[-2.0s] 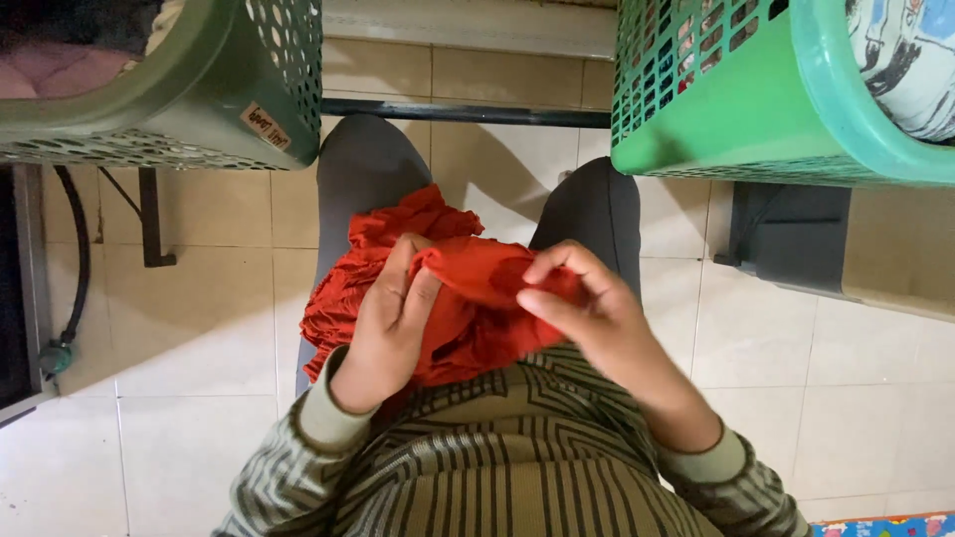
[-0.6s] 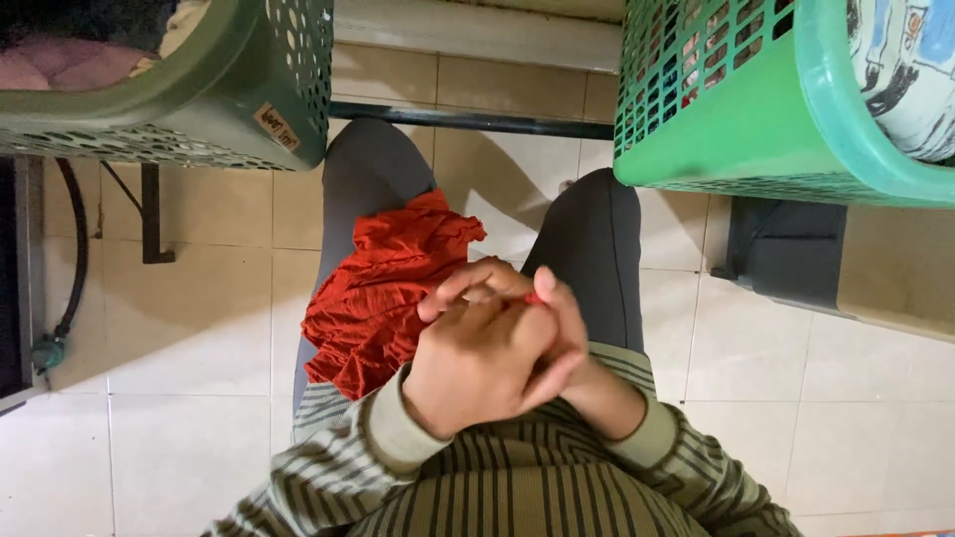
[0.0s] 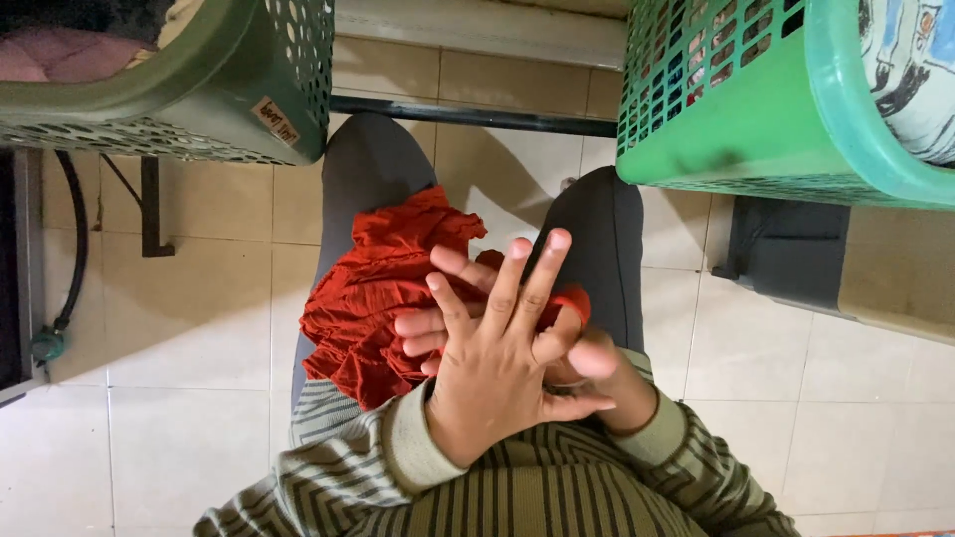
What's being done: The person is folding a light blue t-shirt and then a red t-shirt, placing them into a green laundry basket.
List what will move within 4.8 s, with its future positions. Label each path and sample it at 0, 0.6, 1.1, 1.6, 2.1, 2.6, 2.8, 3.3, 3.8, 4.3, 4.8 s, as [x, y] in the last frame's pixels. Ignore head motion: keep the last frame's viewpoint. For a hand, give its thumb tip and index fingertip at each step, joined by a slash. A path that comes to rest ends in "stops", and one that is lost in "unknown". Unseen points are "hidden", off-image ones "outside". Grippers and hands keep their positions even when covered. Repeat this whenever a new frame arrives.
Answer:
red t-shirt: [406, 295] [408, 297] [405, 298] [401, 297] [399, 301] [401, 300] [432, 295] [493, 308] [468, 289] [412, 279] [428, 304]
left hand: [621, 409]/[566, 312] [558, 334]/[570, 261] [593, 367]/[576, 285] [594, 387]/[551, 331] [607, 403]/[553, 332] [562, 342]/[577, 315] [509, 321]/[541, 292] [475, 325]/[503, 307] [459, 287]/[480, 258] [324, 264]/[372, 200] [374, 353]/[405, 277]
right hand: [582, 321]/[452, 257] [590, 312]/[521, 272] [485, 385]/[426, 336] [459, 409]/[410, 365] [521, 399]/[508, 359] [554, 357]/[541, 334] [626, 306]/[574, 282] [628, 286]/[636, 242] [489, 357]/[489, 335] [477, 417]/[469, 395] [491, 310]/[474, 296]

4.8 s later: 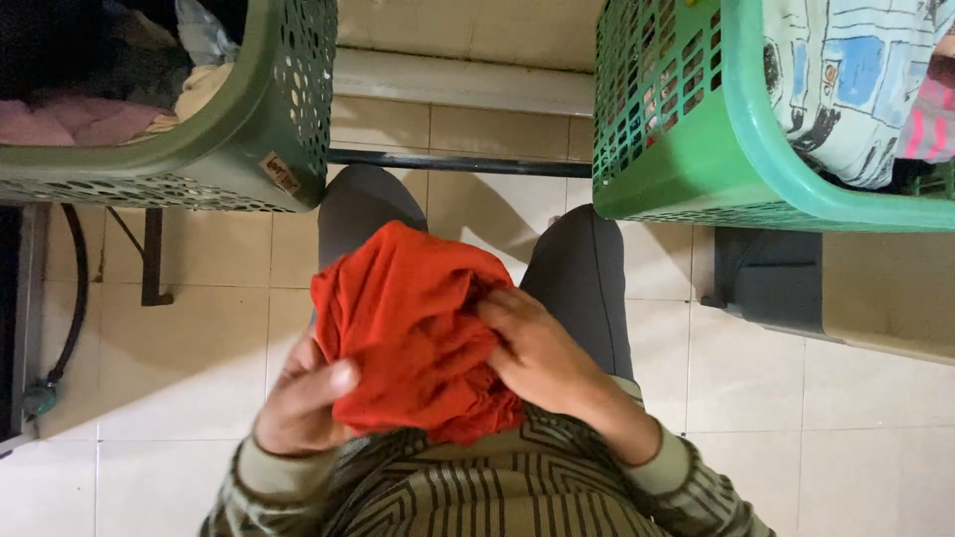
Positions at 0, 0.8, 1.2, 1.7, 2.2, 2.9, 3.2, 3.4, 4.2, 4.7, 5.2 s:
red t-shirt: [418, 331] [454, 346] [419, 337] [428, 341] [478, 342] [504, 321] [508, 337] [510, 346] [455, 346] [445, 329] [481, 343]
left hand: [367, 375]/[396, 305] [458, 336]/[454, 339] [304, 296]/[317, 312] [345, 303]/[378, 305] [399, 302]/[385, 281] [442, 447]/[454, 450] [394, 415]/[402, 424] [388, 395]/[402, 398] [438, 360]/[468, 323] [481, 403]/[477, 356] [436, 349]/[418, 364]
right hand: [477, 336]/[462, 324] [514, 387]/[486, 336] [569, 334]/[541, 301] [492, 373]/[500, 323] [565, 313]/[558, 327] [619, 283]/[615, 283] [612, 288]/[609, 321] [594, 303]/[577, 319] [543, 348]/[531, 322] [535, 342]/[524, 344] [595, 299]/[588, 301]

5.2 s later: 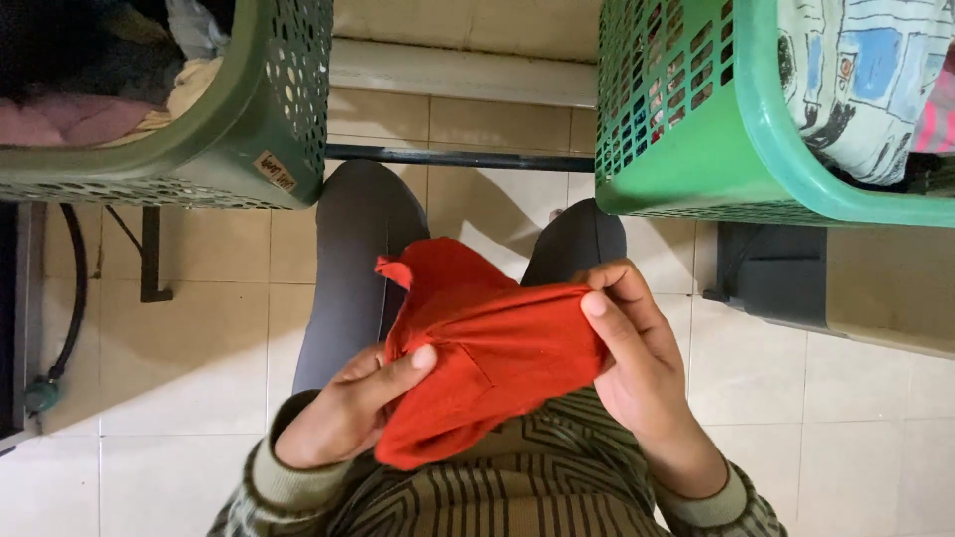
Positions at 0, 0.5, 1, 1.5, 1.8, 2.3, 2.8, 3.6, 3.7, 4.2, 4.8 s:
red t-shirt: [477, 346] [448, 344] [465, 337] [549, 306] [540, 296] [468, 317] [613, 326] [439, 325] [428, 325] [444, 345] [499, 331]
left hand: [432, 351]/[413, 367] [431, 356]/[472, 348] [433, 373]/[455, 357] [448, 317]/[464, 304] [415, 316]/[436, 317] [427, 331]/[478, 296] [481, 358]/[482, 311] [387, 348]/[443, 306] [376, 355]/[430, 299] [396, 431]/[429, 333] [425, 355]/[426, 277]
right hand: [594, 300]/[587, 302] [504, 373]/[490, 386] [530, 345]/[529, 361] [687, 305]/[685, 249] [688, 287]/[724, 246] [521, 362]/[511, 318] [662, 276]/[640, 259] [518, 340]/[506, 273] [522, 339]/[504, 292] [480, 379]/[492, 385] [638, 425]/[609, 372]

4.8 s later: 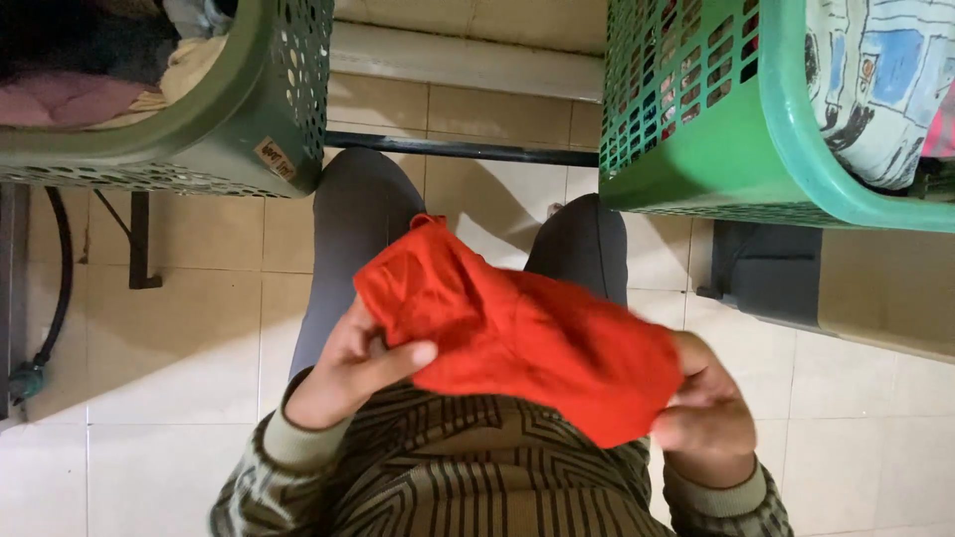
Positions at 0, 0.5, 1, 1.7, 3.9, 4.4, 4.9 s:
red t-shirt: [507, 331] [485, 288] [468, 302] [616, 321] [295, 324] [429, 286] [440, 286]
left hand: [430, 354]/[430, 273] [432, 322]/[438, 290] [494, 352]/[492, 339] [465, 295]/[475, 254] outside/[109, 473] [303, 313]/[259, 270] [345, 365]/[319, 318]
right hand: [649, 431]/[623, 377] [597, 289]/[633, 301] [535, 331]/[535, 330] [711, 332]/[732, 327] [609, 296]/[586, 284] [591, 299]/[582, 267] [597, 294]/[605, 283]

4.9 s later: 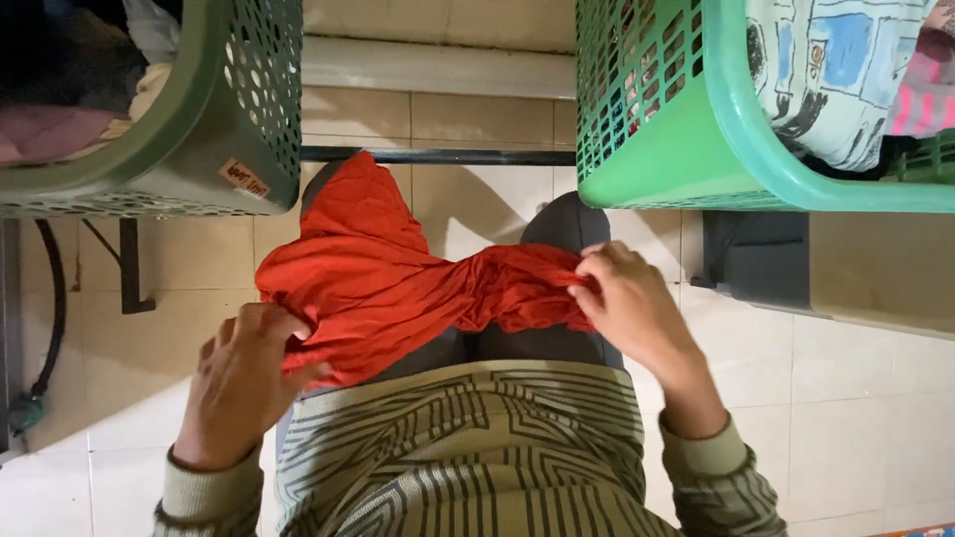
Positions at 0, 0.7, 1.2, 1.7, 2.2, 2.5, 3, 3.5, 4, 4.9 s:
red t-shirt: [418, 291] [452, 360] [451, 353] [474, 321] [469, 291] [452, 295] [446, 283] [420, 285] [408, 304] [408, 301]
left hand: [328, 376]/[299, 330] [348, 446]/[362, 407] [379, 235]/[363, 192] [328, 191]/[312, 175] [345, 166]/[314, 115] [429, 269]/[425, 224] [435, 357]/[428, 313] [466, 426]/[432, 389] [418, 434]/[377, 394] [384, 459]/[417, 421]
right hand: [575, 290]/[582, 279] [658, 421]/[600, 406] [544, 314]/[549, 273] [660, 296]/[672, 285] [667, 259]/[683, 236] [589, 274]/[587, 243] [681, 284]/[683, 283] [432, 268]/[428, 251] [385, 192]/[375, 184] [288, 255]/[269, 217]

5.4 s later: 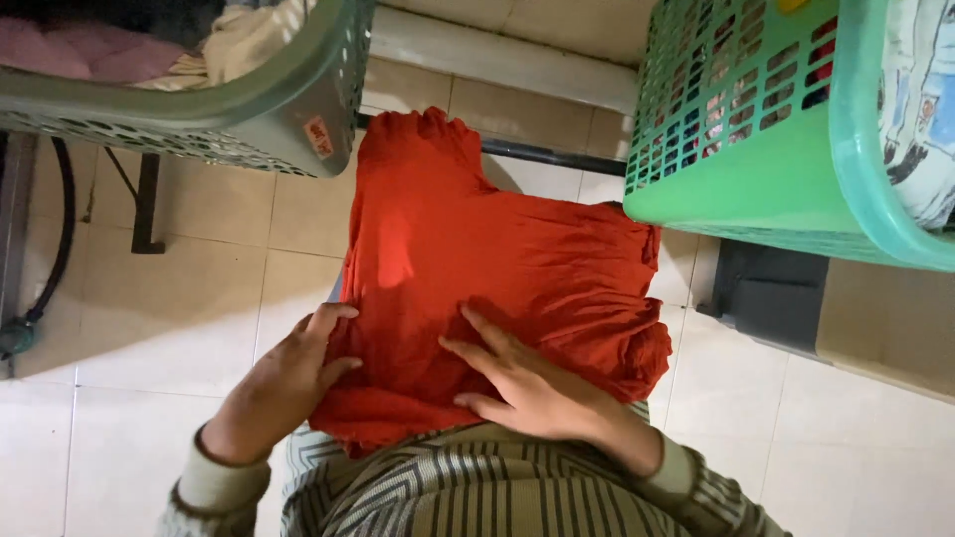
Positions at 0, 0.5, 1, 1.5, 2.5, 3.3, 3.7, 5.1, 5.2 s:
red t-shirt: [477, 283] [496, 285] [503, 266] [494, 257] [473, 255] [482, 256] [485, 257] [507, 263] [506, 265]
left hand: [354, 363]/[353, 319] [317, 343]/[319, 324] [391, 371]/[400, 351] [357, 249]/[368, 223] [328, 277]/[313, 274] [370, 318]/[347, 310] [346, 315]/[336, 301] [388, 379]/[381, 321] [385, 381]/[385, 326]
right hand: [465, 405]/[440, 342] [511, 412]/[506, 401] [540, 366]/[545, 339] [607, 320]/[602, 303] [471, 285]/[469, 257] [502, 320]/[513, 315] [501, 319]/[519, 312] [647, 386]/[655, 384] [644, 407]/[660, 407]

